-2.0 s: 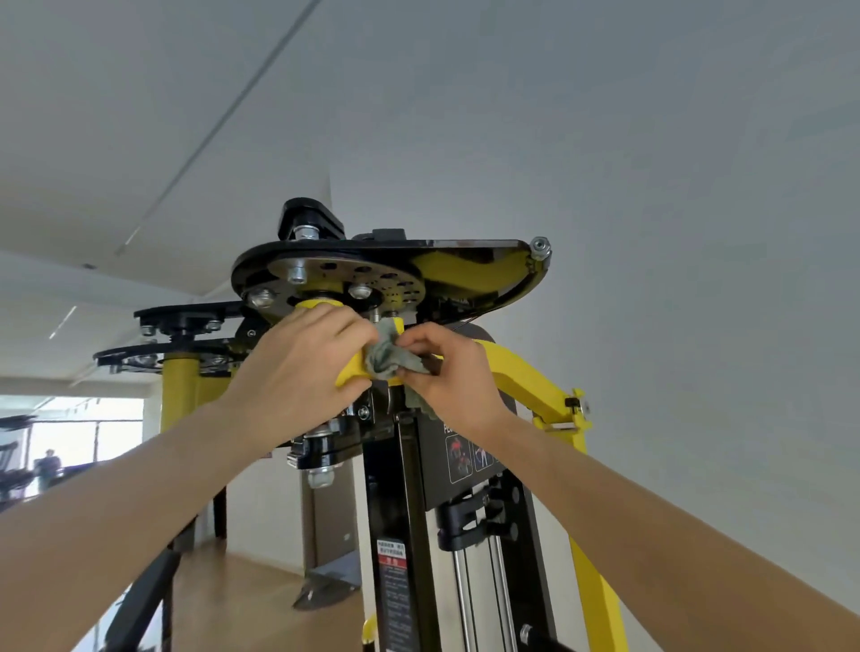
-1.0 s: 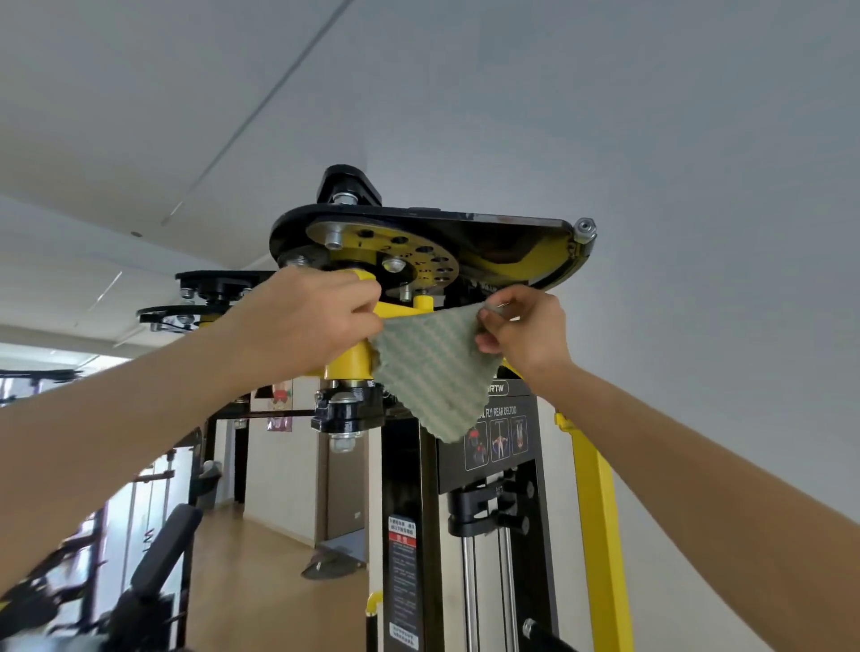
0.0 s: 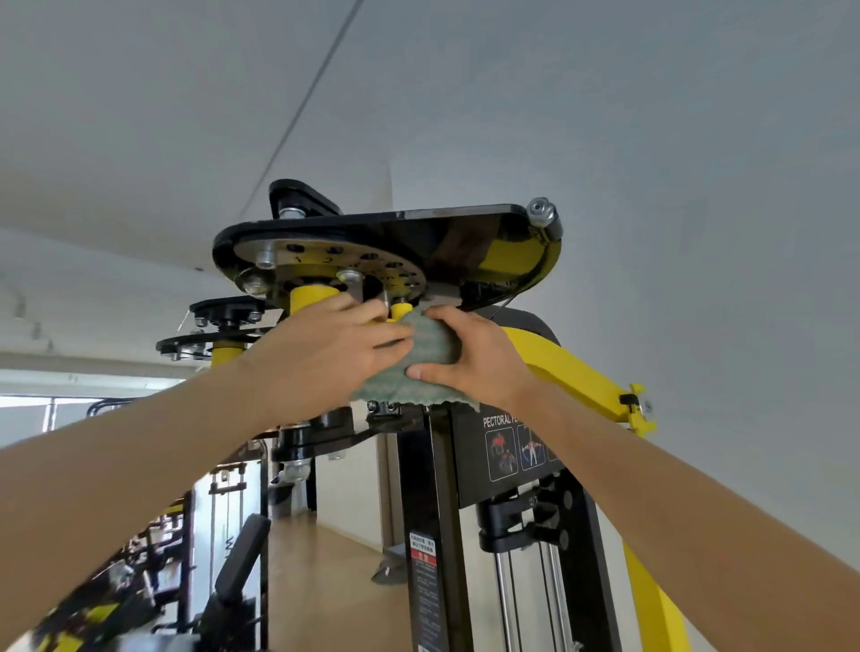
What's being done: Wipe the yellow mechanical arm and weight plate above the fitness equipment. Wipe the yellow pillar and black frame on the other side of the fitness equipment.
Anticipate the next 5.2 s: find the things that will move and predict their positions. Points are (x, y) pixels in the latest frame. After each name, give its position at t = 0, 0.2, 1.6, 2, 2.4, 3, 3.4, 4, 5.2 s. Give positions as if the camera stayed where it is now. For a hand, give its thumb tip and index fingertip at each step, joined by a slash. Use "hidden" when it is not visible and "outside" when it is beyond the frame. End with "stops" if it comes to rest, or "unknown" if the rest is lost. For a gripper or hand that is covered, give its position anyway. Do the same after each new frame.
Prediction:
gray-green cleaning cloth: (419, 360) (444, 362) (606, 396) (637, 443) (656, 470) (654, 539) outside outside outside
left hand: (354, 367)/(399, 335) (397, 366)/(422, 324) (583, 378)/(584, 359) (603, 463)/(608, 452) (642, 452)/(638, 448) (647, 536)/(621, 514) outside/(650, 637) outside outside
right hand: (407, 374)/(425, 317) (437, 373)/(446, 319) (617, 418)/(614, 387) (662, 453)/(657, 440) (665, 458)/(659, 460) (658, 516)/(649, 515) (689, 646)/(680, 638) outside outside

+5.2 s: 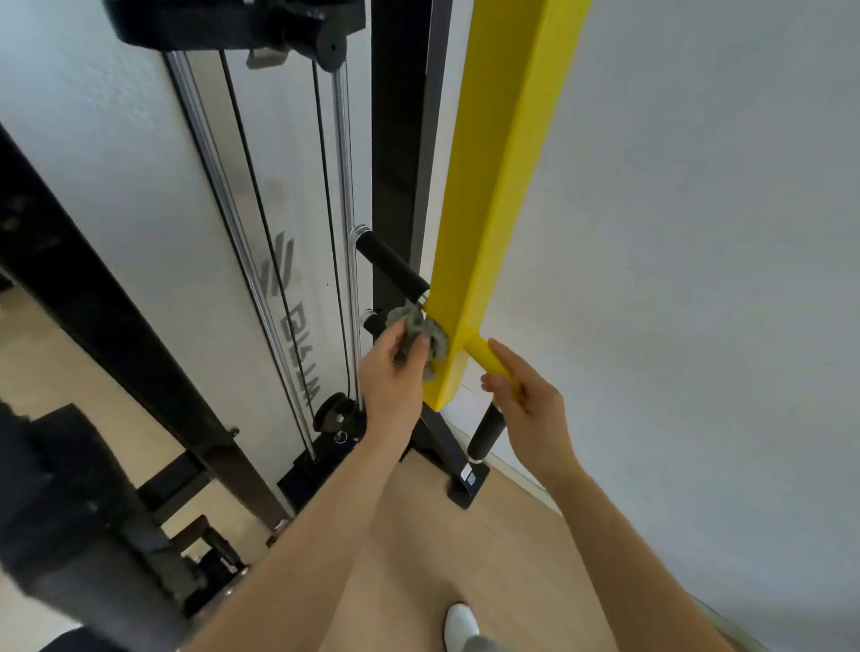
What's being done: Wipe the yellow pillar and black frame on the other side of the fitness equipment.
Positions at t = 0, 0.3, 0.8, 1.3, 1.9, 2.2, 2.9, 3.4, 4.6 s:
gray-green cleaning cloth: (419, 336) (423, 365) (435, 366) (438, 403) (471, 357) (512, 314) (497, 267) (565, 4) (460, 351)
left hand: (423, 335)/(427, 318) (429, 360)/(433, 351) (436, 359)/(421, 336) (440, 393)/(428, 389) (456, 355)/(468, 338) (448, 326)/(435, 303) (465, 302)/(434, 264) (499, 225)/(451, 180) (470, 290)/(425, 251)
right hand: (495, 374)/(491, 342) (493, 369)/(488, 339) (493, 368)/(486, 337) (494, 364)/(486, 335) (477, 380)/(474, 333) (540, 298)/(540, 280) (499, 260)/(478, 220) (568, 14)/outside (455, 371)/(441, 343)

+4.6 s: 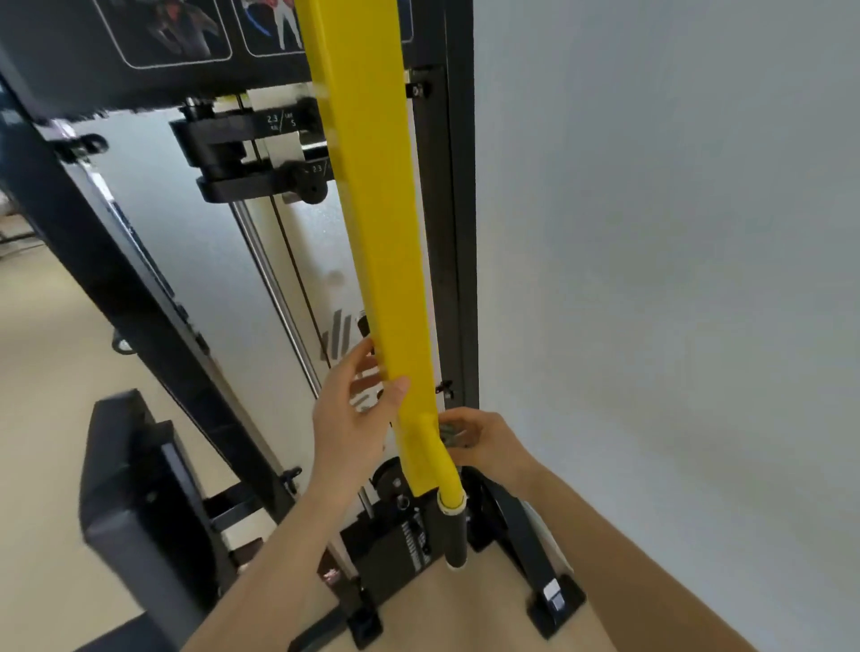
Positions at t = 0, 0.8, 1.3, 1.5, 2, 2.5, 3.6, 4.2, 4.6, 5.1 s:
gray-green cleaning cloth: (450, 433) (444, 442) (480, 446) (438, 448) (244, 506) (244, 493) (171, 415) (113, 336) (16, 206) (89, 282)
left hand: (403, 373)/(373, 335) (397, 386)/(367, 355) (389, 427)/(386, 399) (383, 460)/(386, 428) (227, 490)/(231, 496) (214, 485)/(203, 473) (140, 366)/(147, 372) (83, 298)/(88, 294) outside (52, 252)/(51, 239)
right hand: (439, 452)/(434, 422) (446, 452)/(437, 425) (485, 454)/(478, 426) (444, 475)/(445, 446) (296, 488)/(283, 480) (243, 452)/(232, 447) (206, 383)/(201, 369) (138, 300)/(129, 289) (27, 194)/(29, 133) (110, 267)/(115, 233)

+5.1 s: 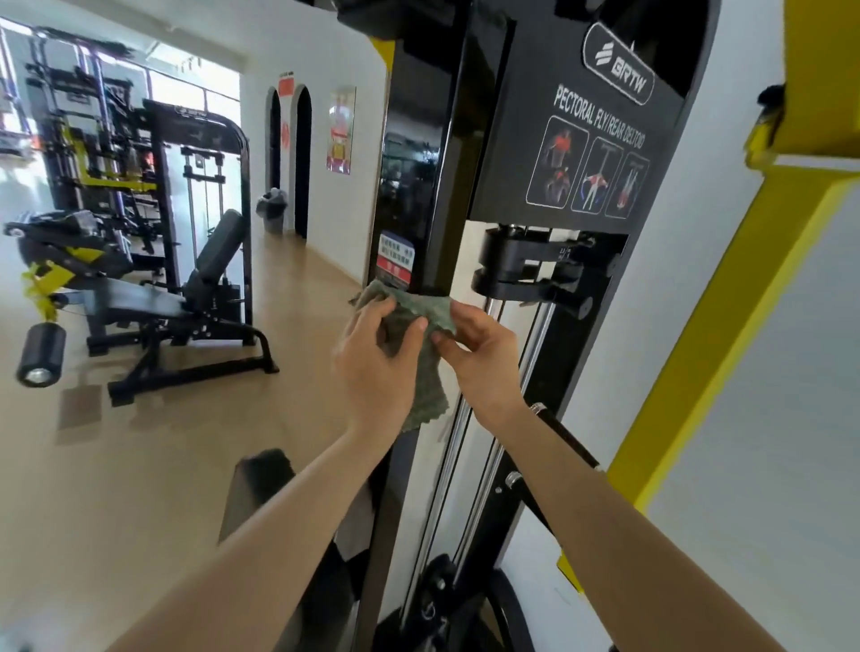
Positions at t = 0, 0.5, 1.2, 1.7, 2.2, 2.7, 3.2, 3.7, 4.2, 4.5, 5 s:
gray-green cleaning cloth: (417, 347) (400, 463) (375, 556) (386, 593) (397, 586) (335, 537) (320, 603) (332, 586) (332, 568) (318, 606) (329, 574)
left hand: (419, 318)/(398, 303) (395, 453)/(386, 441) (386, 560)/(365, 552) (387, 605)/(382, 616) (381, 611)/(388, 588) (323, 576)/(294, 543) (316, 581)/(287, 550) stops
right hand: (437, 337)/(443, 309) (416, 455)/(408, 433) (388, 558)/(378, 537) (395, 584)/(380, 572) (391, 603)/(378, 574) (340, 550)/(336, 521) (325, 600)/(318, 596) (323, 594)/(327, 570) (326, 580)/(331, 556) (313, 606)/(316, 583) (327, 570)/(333, 555)

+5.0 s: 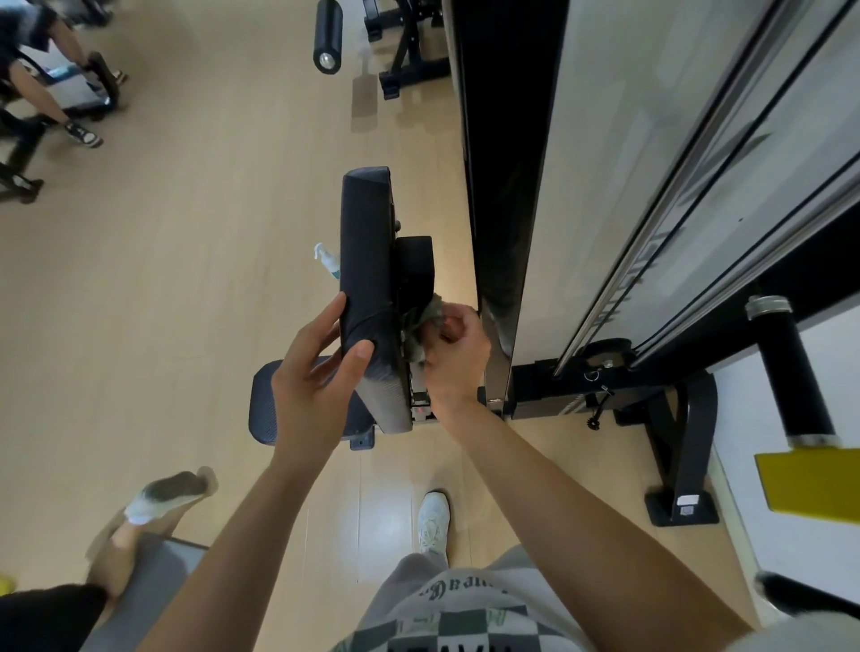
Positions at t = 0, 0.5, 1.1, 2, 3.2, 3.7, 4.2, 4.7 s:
gray-green cleaning cloth: (426, 325) (419, 259) (450, 350) (461, 322) (447, 357) (435, 365) (455, 360) (490, 372)
right hand: (425, 321)/(436, 309) (413, 303)/(407, 255) (449, 373)/(452, 342) (444, 376)/(435, 329) (466, 344)/(451, 341) (449, 350)/(430, 345) (469, 364)/(453, 357) (501, 360)/(492, 358)

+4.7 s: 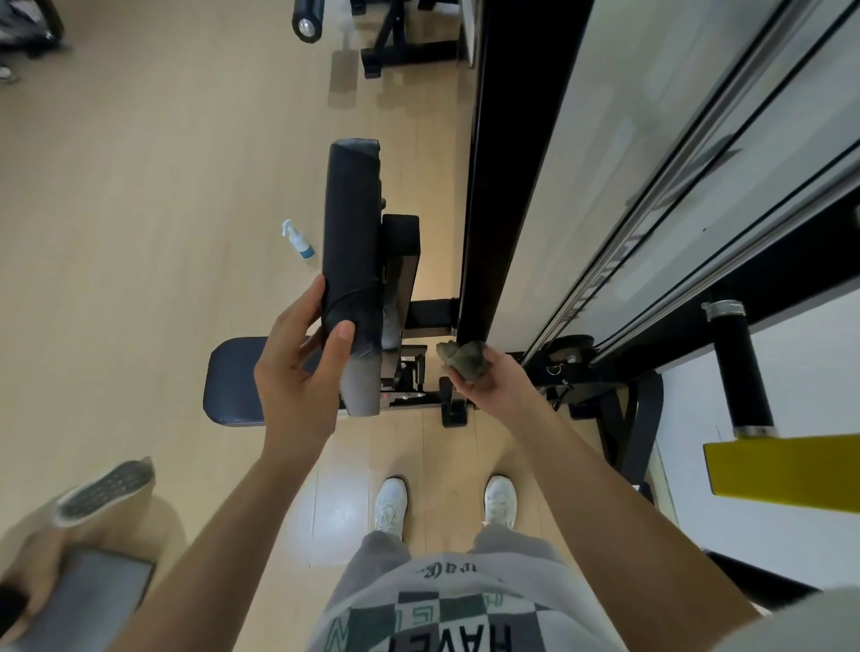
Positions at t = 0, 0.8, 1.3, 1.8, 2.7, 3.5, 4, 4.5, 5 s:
gray-green cleaning cloth: (462, 359) (467, 390) (487, 337) (467, 374) (458, 400) (455, 411) (460, 405) (446, 404) (403, 395)
left hand: (339, 325)/(317, 281) (449, 395)/(445, 383) (462, 344)/(455, 339) (455, 373)/(451, 366) (453, 402)/(453, 391) (452, 414)/(453, 411) (453, 403)/(456, 399) (441, 400)/(435, 402) (391, 402)/(388, 404)
right hand: (475, 347)/(466, 345) (475, 402)/(467, 377) (503, 331)/(511, 317) (474, 373)/(476, 360) (464, 407)/(469, 389) (457, 418)/(457, 411) (466, 404)/(469, 396) (455, 406)/(458, 400) (408, 396)/(410, 389)

